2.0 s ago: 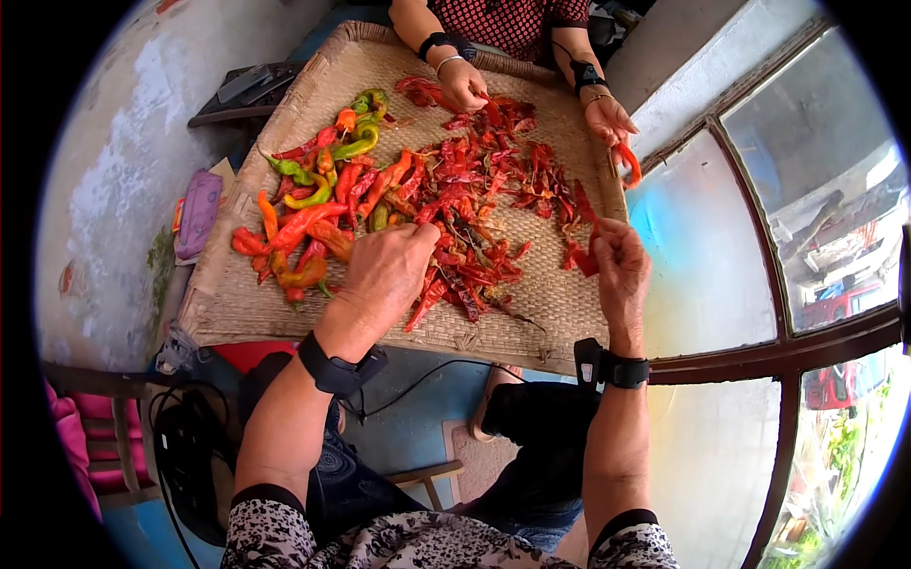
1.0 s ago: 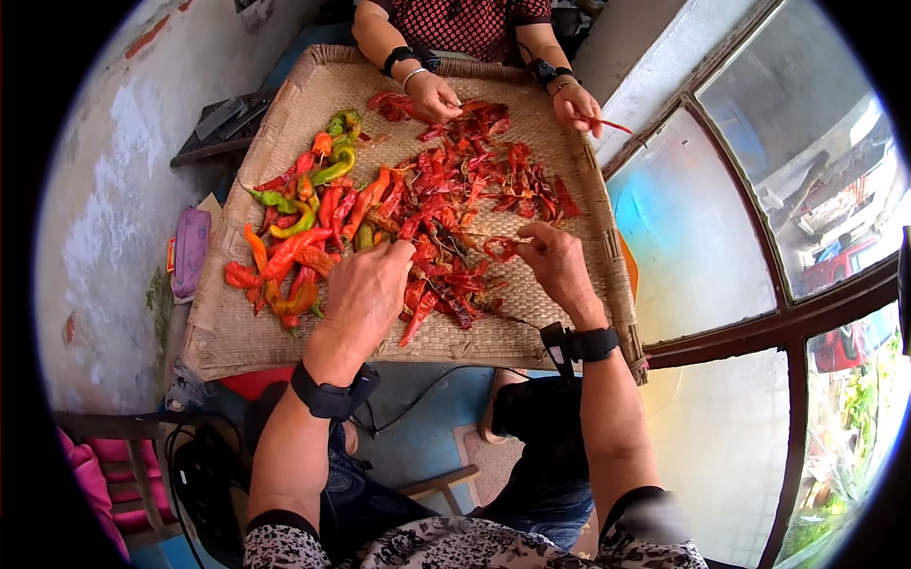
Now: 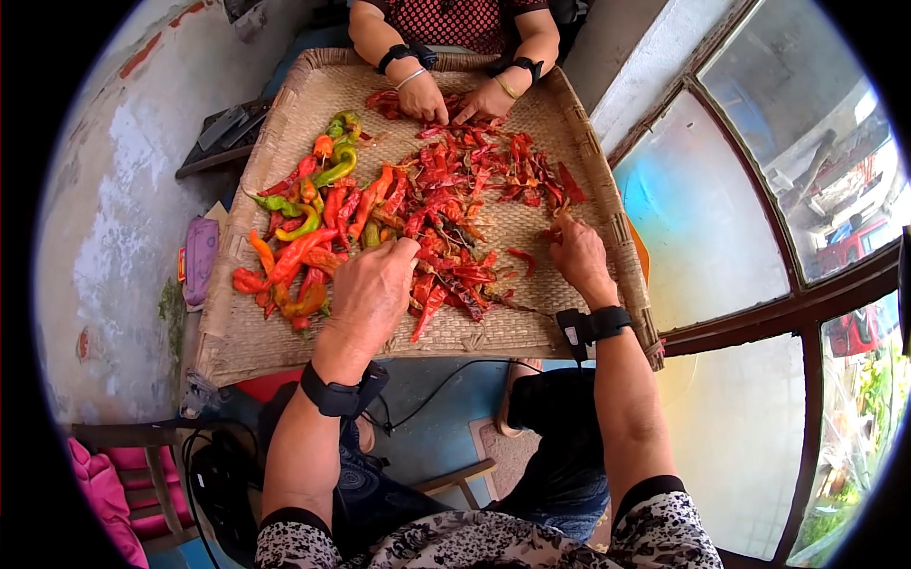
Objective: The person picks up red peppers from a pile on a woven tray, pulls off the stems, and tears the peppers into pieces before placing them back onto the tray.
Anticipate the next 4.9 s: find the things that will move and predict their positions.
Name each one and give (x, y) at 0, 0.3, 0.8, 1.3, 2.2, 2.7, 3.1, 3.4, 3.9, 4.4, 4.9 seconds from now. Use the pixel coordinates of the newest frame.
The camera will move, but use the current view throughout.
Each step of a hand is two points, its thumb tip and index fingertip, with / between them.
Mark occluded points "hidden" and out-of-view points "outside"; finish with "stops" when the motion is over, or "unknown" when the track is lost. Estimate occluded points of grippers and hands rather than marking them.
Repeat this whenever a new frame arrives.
flat dried red pepper: (552, 235) (595, 205) hidden hidden hidden hidden hidden hidden hidden hidden hidden
dried orange-brown pepper: hidden hidden hidden hidden hidden hidden (523, 231) (548, 196) (633, 218) hidden hidden
dried orange-red pepper: hidden hidden hidden hidden hidden hidden hidden hidden hidden (515, 237) (542, 211)
left hand: (407, 258)/(411, 243) (405, 259)/(407, 246) (375, 227)/(373, 216) (354, 221)/(349, 210) (409, 244)/(408, 233) (408, 244)/(408, 234) (409, 249)/(407, 239) (415, 253)/(414, 243) stops
right hand: (556, 239)/(560, 223) (602, 210)/(597, 201) (469, 258)/(471, 219) (460, 251)/(446, 225) (529, 236)/(529, 228) (540, 214)/(544, 206) (522, 237)/(533, 235) (553, 209)/(549, 225) (639, 223)/(652, 213) (517, 250)/(515, 221) (540, 216)/(538, 200)

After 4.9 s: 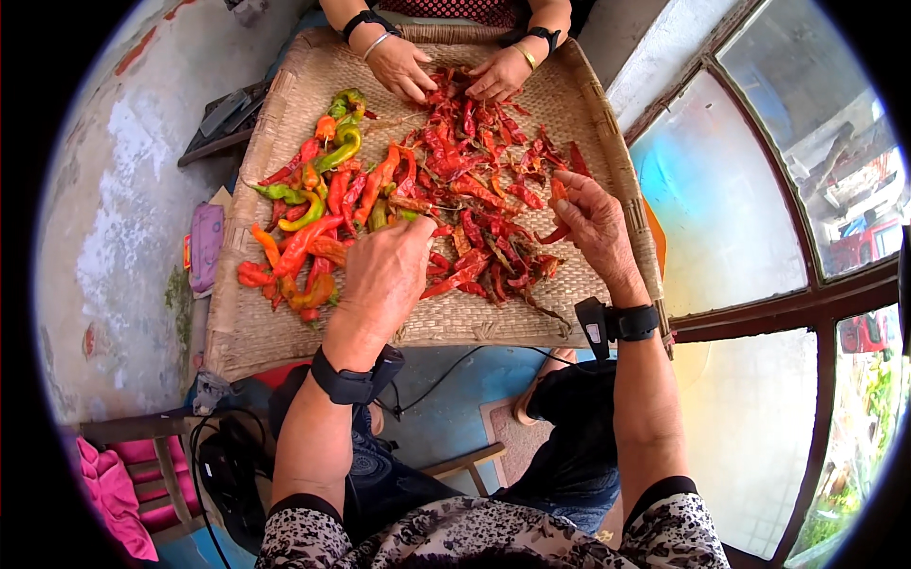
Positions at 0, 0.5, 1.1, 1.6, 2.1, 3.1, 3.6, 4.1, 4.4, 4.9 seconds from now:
long red pepper: (453, 280) (453, 280) (453, 280) (453, 280) (453, 280) (448, 284) (500, 249) (504, 251) (504, 251) (491, 248)
dried orange-red pepper: (558, 195) (664, 201) hidden hidden hidden hidden hidden hidden hidden hidden
small dried red pepper: hidden hidden (508, 216) (614, 189) hidden hidden hidden hidden hidden hidden
slim dried red pepper: hidden hidden hidden hidden hidden hidden hidden (532, 208) (636, 183) hidden
right hand: (557, 201)/(554, 183) (658, 195)/(671, 182) (510, 227)/(512, 211) (624, 188)/(623, 179) (530, 245)/(518, 224) (491, 271)/(483, 244) (524, 233)/(522, 217) (538, 224)/(546, 219) (634, 198)/(636, 196) (501, 257)/(506, 237)

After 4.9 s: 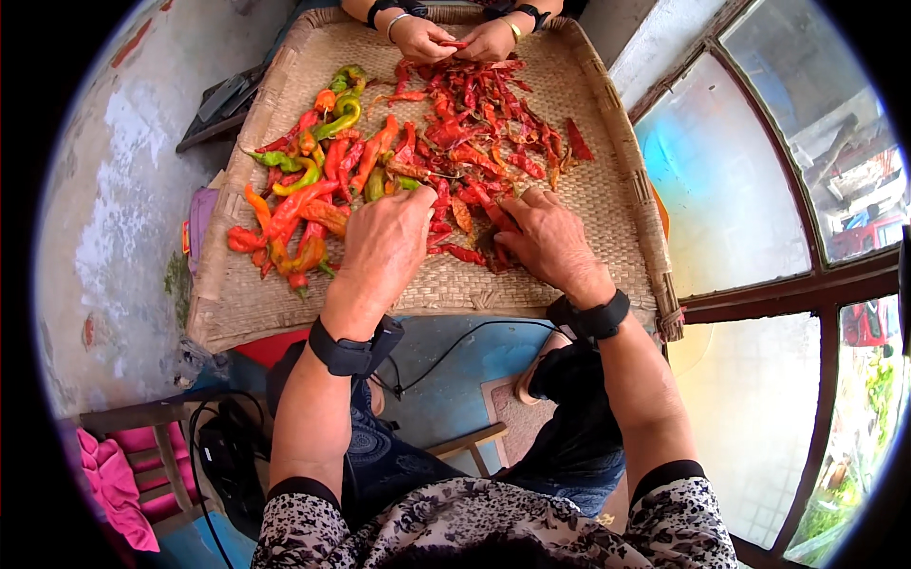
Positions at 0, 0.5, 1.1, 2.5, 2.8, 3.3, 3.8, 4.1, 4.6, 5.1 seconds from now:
long red pepper: (494, 211) (534, 158) hidden hidden hidden hidden hidden hidden hidden hidden
smooth red pepper: hidden hidden (435, 170) (346, 187) (317, 184) (305, 195) hidden hidden hidden hidden
left hand: (426, 209)/(425, 197) (423, 210)/(421, 199) (430, 180)/(417, 180) (325, 132)/(348, 127) (293, 133)/(316, 122) (283, 128)/(296, 120) (350, 162)/(344, 158) (332, 119)/(325, 112) (355, 141)/(348, 130) (399, 205)/(385, 188)
right hand: (504, 224)/(510, 204) (546, 183)/(549, 184) (662, 173)/(670, 167) (451, 173)/(445, 126) (432, 155)/(411, 128) (486, 197)/(475, 180) (484, 230)/(463, 192) (492, 229)/(473, 191) (491, 244)/(474, 210) (485, 236)/(469, 197)

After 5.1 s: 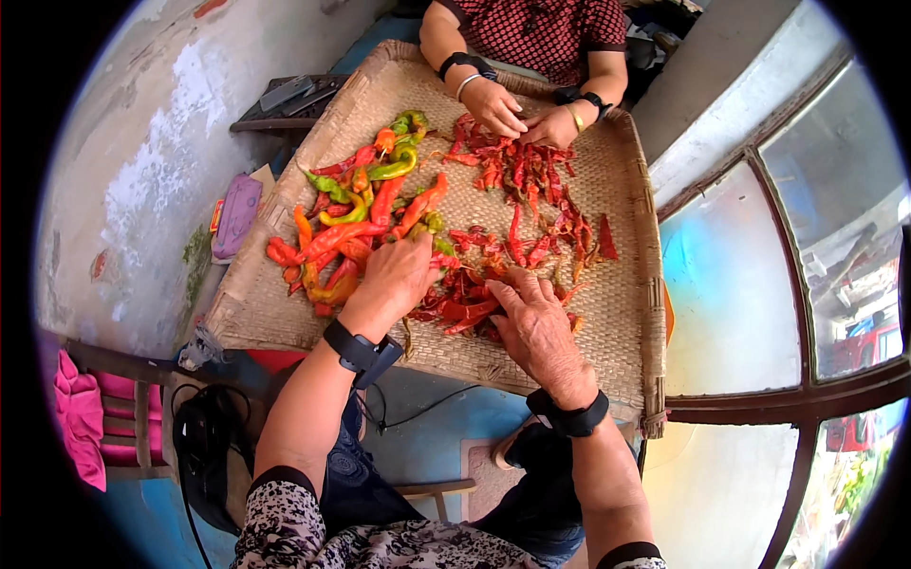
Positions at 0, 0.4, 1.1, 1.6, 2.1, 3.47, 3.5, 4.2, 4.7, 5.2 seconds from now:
handful of red peppers: hidden hidden hidden (465, 295) (493, 279) (473, 262) (475, 262) (485, 271) (466, 259) (485, 259)
thin orange-red pepper: hidden hidden hidden hidden hidden (601, 248) (621, 246) hidden hidden hidden
small orange-red pepper: hidden hidden hidden hidden hidden hidden hidden (521, 291) (617, 254) hidden
left hand: (431, 264)/(422, 246) (451, 279)/(445, 261) (452, 299)/(449, 286) (456, 300)/(464, 276) (499, 291)/(513, 261) (500, 265)/(500, 268) (498, 264)/(500, 266) (506, 273)/(516, 269) (487, 259)/(497, 262) (503, 272)/(496, 251)
right hand: (503, 315)/(497, 276) (588, 250)/(604, 229) (489, 293)/(480, 265) (530, 304)/(517, 277) (539, 284)/(549, 252) (637, 254)/(638, 241) (653, 255)/(656, 242) (518, 304)/(525, 262) (630, 267)/(630, 263) (599, 287)/(611, 265)

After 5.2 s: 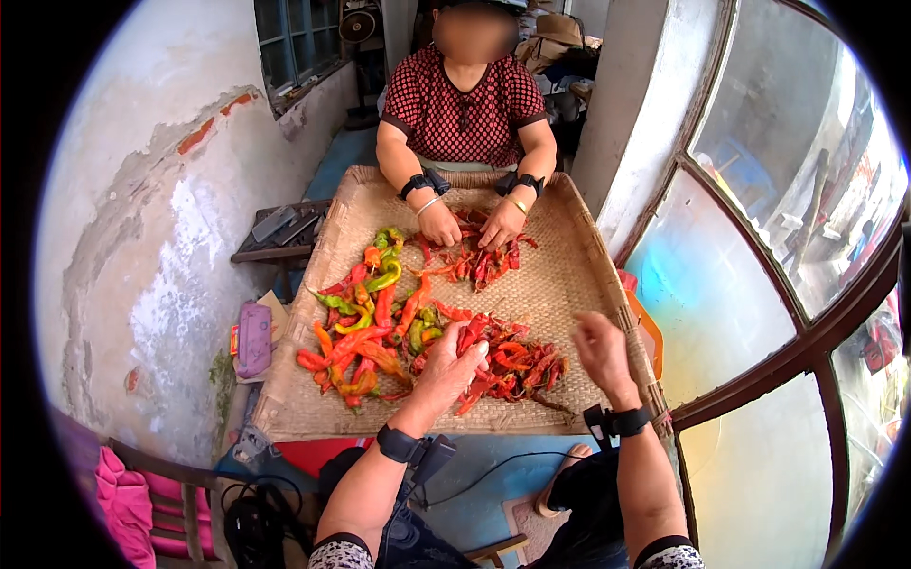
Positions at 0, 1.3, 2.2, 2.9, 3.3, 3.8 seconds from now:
handful of red peppers: (470, 334) (477, 352) (476, 362) (424, 315) (418, 324) (427, 322)
long orange-red pepper: hidden hidden hidden (483, 368) (491, 361) (589, 295)
left hand: (486, 340)/(478, 326) (488, 367)/(473, 339) (481, 369)/(475, 354) (442, 312)/(438, 312) (431, 320)/(430, 327) (442, 318)/(439, 319)
right hand: (573, 331)/(577, 309) (507, 359)/(500, 338) (558, 323)/(562, 314) (513, 359)/(509, 326) (500, 365)/(493, 356) (589, 304)/(582, 307)

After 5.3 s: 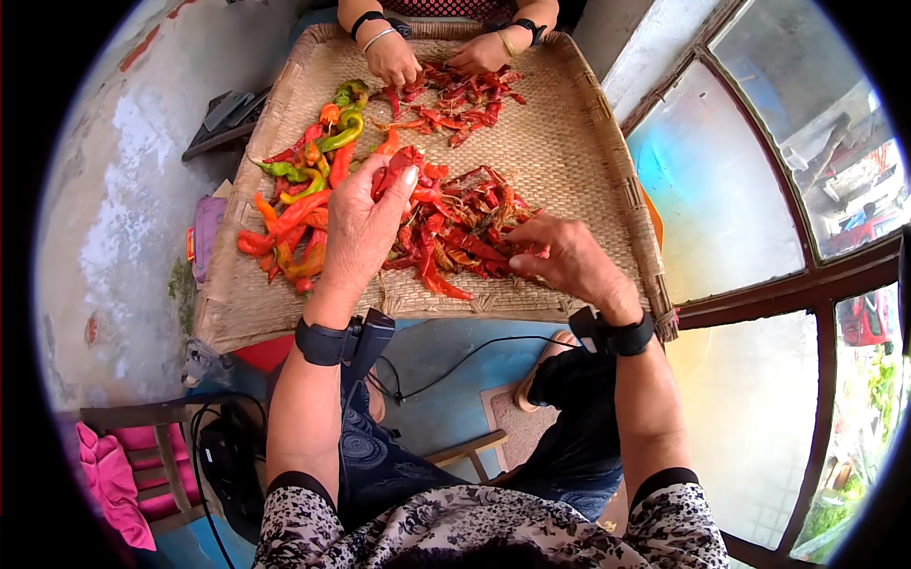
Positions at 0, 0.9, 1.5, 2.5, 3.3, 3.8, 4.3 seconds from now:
handful of red peppers: (397, 171) (385, 161) (362, 163) (391, 181) (400, 187) (384, 183) (396, 184)
shriveled red pepper pieces: hidden hidden (475, 192) (657, 162) (676, 196) hidden hidden
broad dried red pepper: hidden (540, 251) (540, 251) (540, 251) (540, 251) (540, 251) (550, 216)
left hand: (416, 162)/(410, 170) (403, 153)/(400, 161) (378, 156)/(378, 160) (405, 176)/(400, 179) (416, 183)/(409, 177) (400, 182)/(393, 182) (409, 182)/(402, 177)
right hand: (517, 257)/(511, 227) (597, 179)/(600, 153) (479, 198)/(471, 184) (678, 162)/(664, 162) (685, 186)/(690, 188) (650, 176)/(667, 161) (572, 223)/(568, 216)

